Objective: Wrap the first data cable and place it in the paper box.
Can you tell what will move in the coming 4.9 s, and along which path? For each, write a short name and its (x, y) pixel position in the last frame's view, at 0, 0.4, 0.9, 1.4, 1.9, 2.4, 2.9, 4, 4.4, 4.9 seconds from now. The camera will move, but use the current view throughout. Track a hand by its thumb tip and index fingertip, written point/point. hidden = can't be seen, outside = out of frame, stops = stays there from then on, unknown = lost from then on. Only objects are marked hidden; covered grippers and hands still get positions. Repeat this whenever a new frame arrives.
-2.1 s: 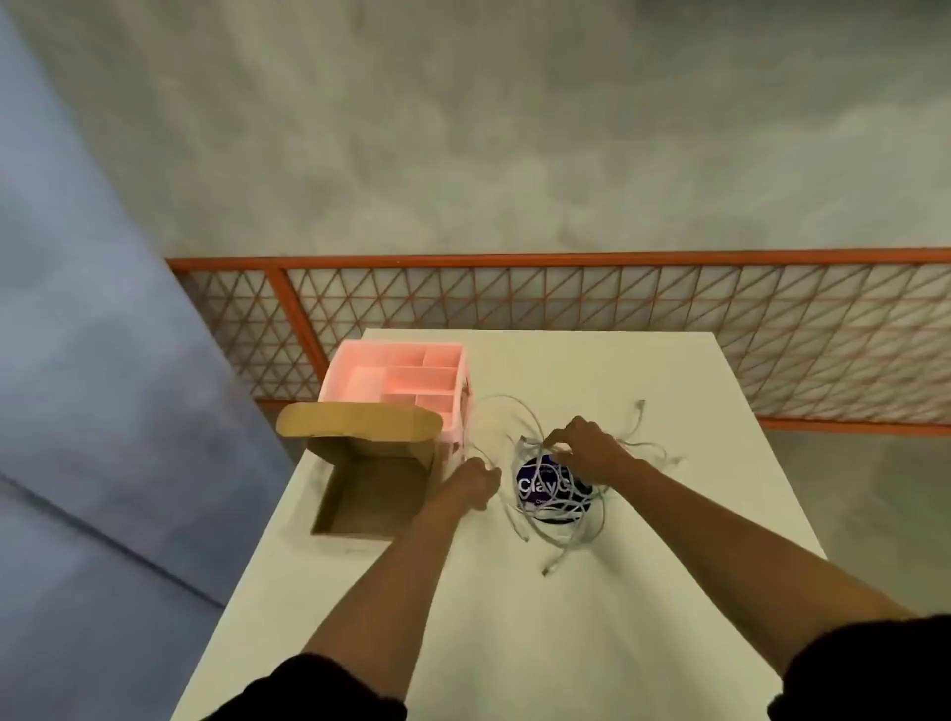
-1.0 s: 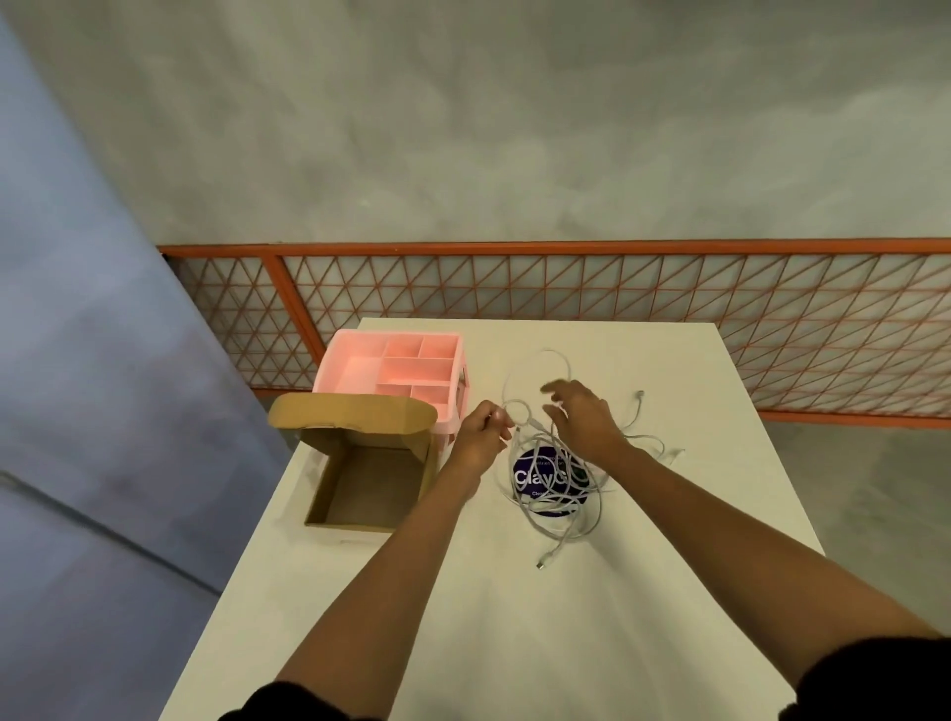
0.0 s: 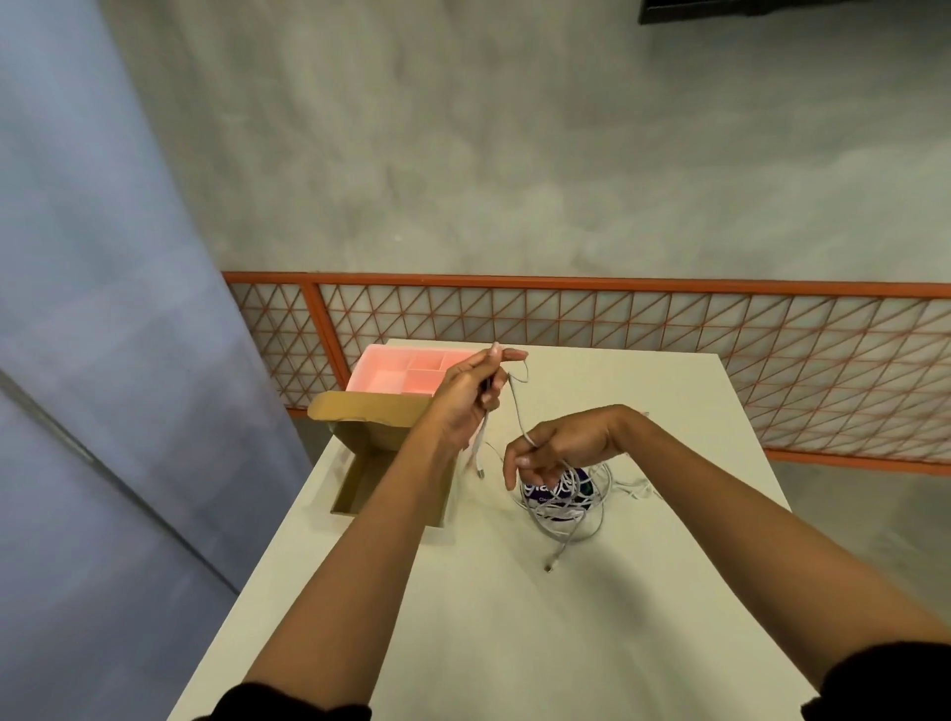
white data cable: (520, 416) (512, 351) (495, 358) (512, 324) (482, 387) (470, 409) (474, 374) (471, 356) (460, 342) (449, 397)
left hand: (500, 348)/(524, 356) (482, 335)/(502, 334) (429, 322)/(448, 318) (412, 333)/(436, 345) (403, 340)/(432, 329) (445, 366)/(469, 357) (457, 363)/(498, 382) (441, 348)/(454, 367) (425, 333)/(461, 335) (426, 340)/(446, 324)
right hand: (515, 466)/(507, 487) (525, 366)/(526, 366) (509, 383)/(501, 403) (535, 338)/(536, 345) (505, 410)/(516, 430) (471, 413)/(476, 412) (470, 342)/(496, 345) (495, 354)/(494, 373) (497, 366)/(486, 385) (458, 403)/(456, 435)

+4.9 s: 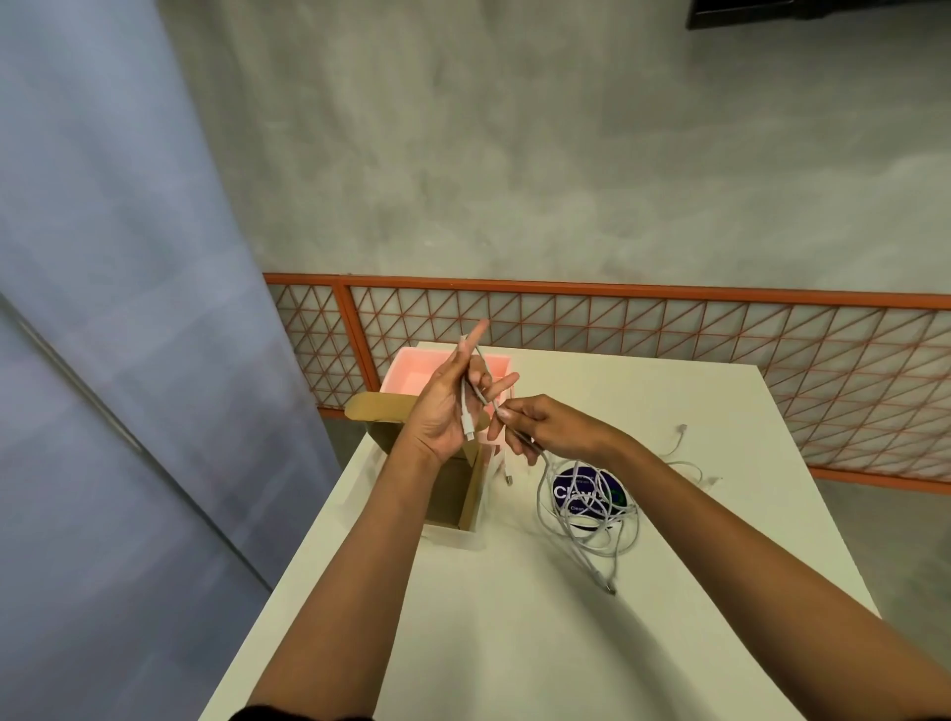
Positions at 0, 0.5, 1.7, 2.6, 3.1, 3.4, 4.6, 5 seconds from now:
white data cable: (489, 403) (491, 402) (520, 408) (520, 400) (503, 392) (493, 392) (509, 435) (507, 415)
left hand: (468, 346)/(487, 329) (457, 340)/(476, 338) (501, 376)/(503, 397) (492, 368)/(502, 388) (472, 362)/(512, 354) (481, 369)/(499, 352) (504, 422)/(527, 434) (492, 390)/(499, 421)
right hand: (499, 409)/(496, 441) (519, 397)/(521, 410) (500, 367)/(520, 403) (532, 370)/(526, 387) (557, 400)/(541, 415) (532, 424)/(525, 450) (559, 361)/(564, 372) (611, 380)/(603, 389)

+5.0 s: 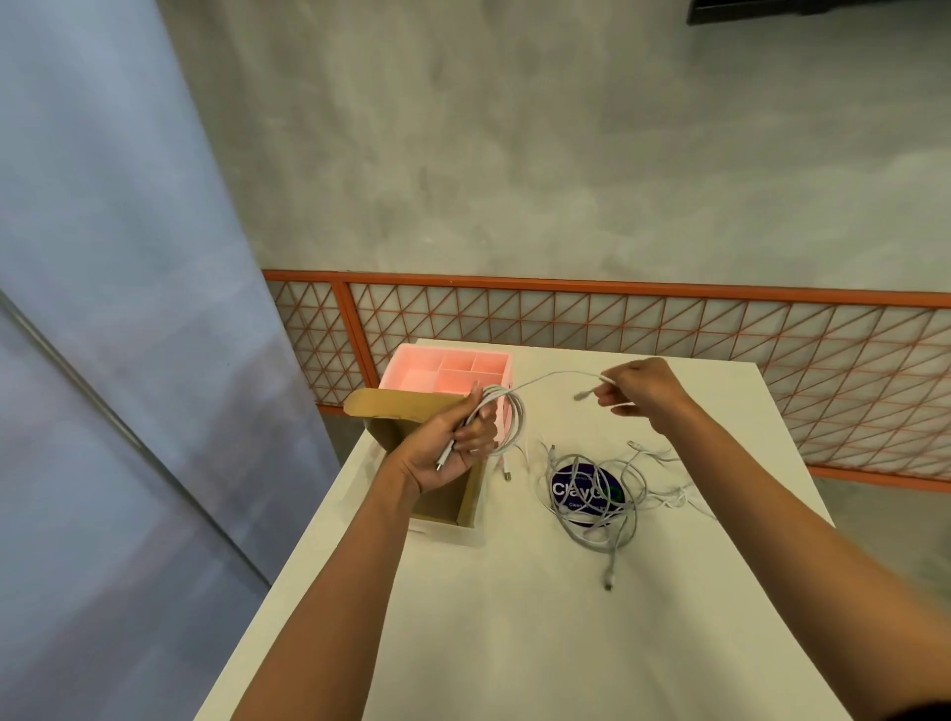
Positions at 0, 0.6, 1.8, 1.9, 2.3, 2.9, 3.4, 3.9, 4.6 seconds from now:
white data cable: (505, 410) (521, 415) (513, 412) (514, 411) (516, 408) (516, 405) (492, 386) (508, 405) (501, 418)
left hand: (490, 386)/(497, 417) (501, 379)/(502, 410) (497, 393)/(522, 402) (494, 388)/(523, 399) (496, 392)/(519, 396) (499, 361)/(505, 388) (458, 350)/(458, 382) (488, 374)/(488, 398) (485, 384)/(500, 401)
right hand: (610, 376)/(601, 385) (531, 382)/(520, 377) (527, 372)/(525, 396) (530, 372)/(526, 396) (528, 367)/(530, 390) (521, 367)/(522, 396) (545, 424)/(538, 443) (565, 371)/(551, 383) (496, 425)/(487, 427)

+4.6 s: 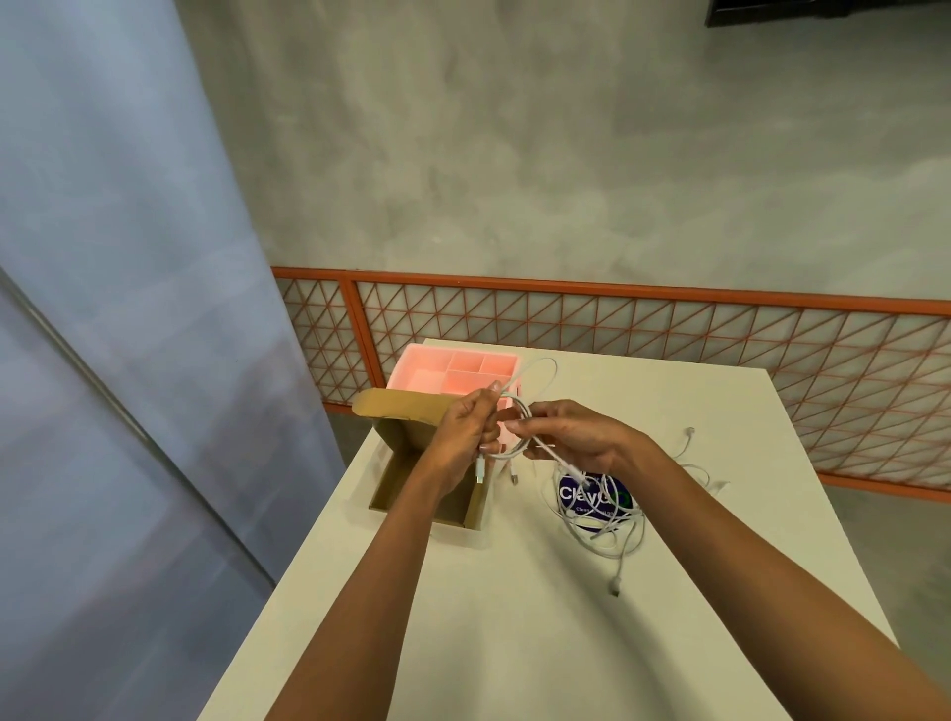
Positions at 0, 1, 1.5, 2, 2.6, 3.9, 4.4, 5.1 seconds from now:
white data cable: (513, 421) (510, 429) (505, 422) (501, 427) (500, 424) (503, 418) (499, 418) (486, 419)
left hand: (497, 386)/(512, 404) (500, 403)/(510, 409) (505, 389)/(506, 395) (485, 383)/(502, 397) (492, 386)/(505, 392) (514, 398)/(512, 393) (507, 396)/(505, 394) (496, 393)/(487, 387)
right hand: (507, 428)/(498, 429) (539, 349)/(527, 358) (581, 344)/(574, 362) (510, 428)/(525, 423) (501, 412)/(506, 419) (558, 384)/(554, 381) (518, 411)/(503, 417) (514, 413)/(512, 411)

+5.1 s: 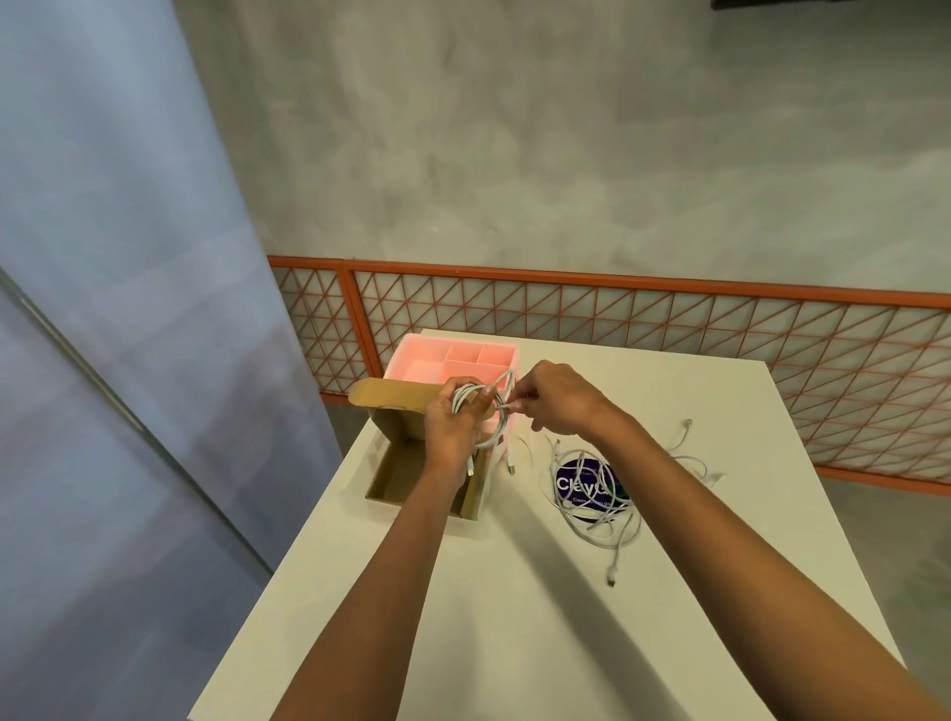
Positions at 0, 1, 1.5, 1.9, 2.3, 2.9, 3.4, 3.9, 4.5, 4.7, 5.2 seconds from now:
left hand: (493, 384)/(483, 378) (477, 379)/(472, 378) (503, 392)/(491, 373) (511, 390)/(506, 372) (511, 397)/(509, 380) (500, 387)/(493, 375) (492, 386)/(481, 372) (482, 392)/(472, 380) (505, 403)/(486, 381) (510, 402)/(487, 376) (524, 398)/(514, 377)
right hand: (511, 404)/(509, 402) (563, 334)/(541, 348) (586, 337)/(571, 342) (574, 370)/(560, 376) (546, 385)/(530, 388) (495, 414)/(495, 401) (512, 410)/(502, 408) (519, 404)/(502, 408) (558, 372)/(541, 382) (567, 371)/(550, 377) (564, 381)/(548, 379)

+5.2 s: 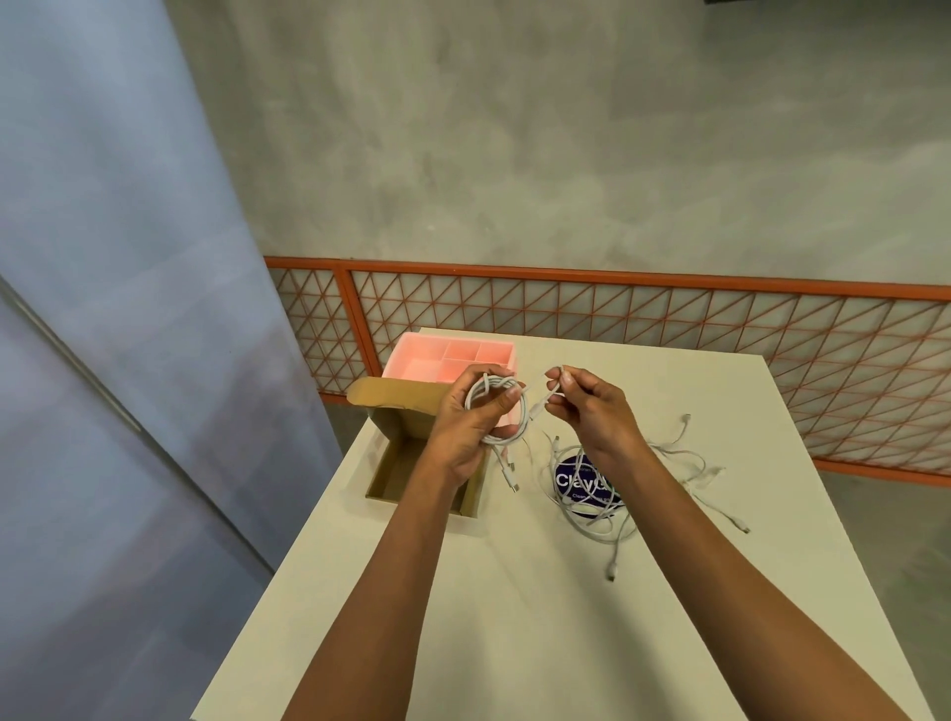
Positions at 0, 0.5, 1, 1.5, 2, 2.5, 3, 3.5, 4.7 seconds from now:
white data cable: (498, 406) (496, 410) (492, 406) (483, 402) (475, 406) (495, 418) (502, 406) (505, 405) (499, 416)
left hand: (521, 394)/(511, 374) (515, 394)/(508, 377) (514, 388)/(504, 372) (497, 383)/(485, 364) (493, 385)/(478, 370) (505, 398)/(498, 379) (521, 386)/(518, 374) (521, 383)/(517, 369) (504, 386)/(517, 386)
right hand: (561, 377)/(545, 375) (525, 402)/(526, 392) (499, 415)/(503, 398) (517, 416)/(509, 418) (511, 415)/(505, 425) (547, 388)/(546, 404) (562, 380)/(553, 385) (551, 383)/(536, 384) (517, 432)/(516, 437)

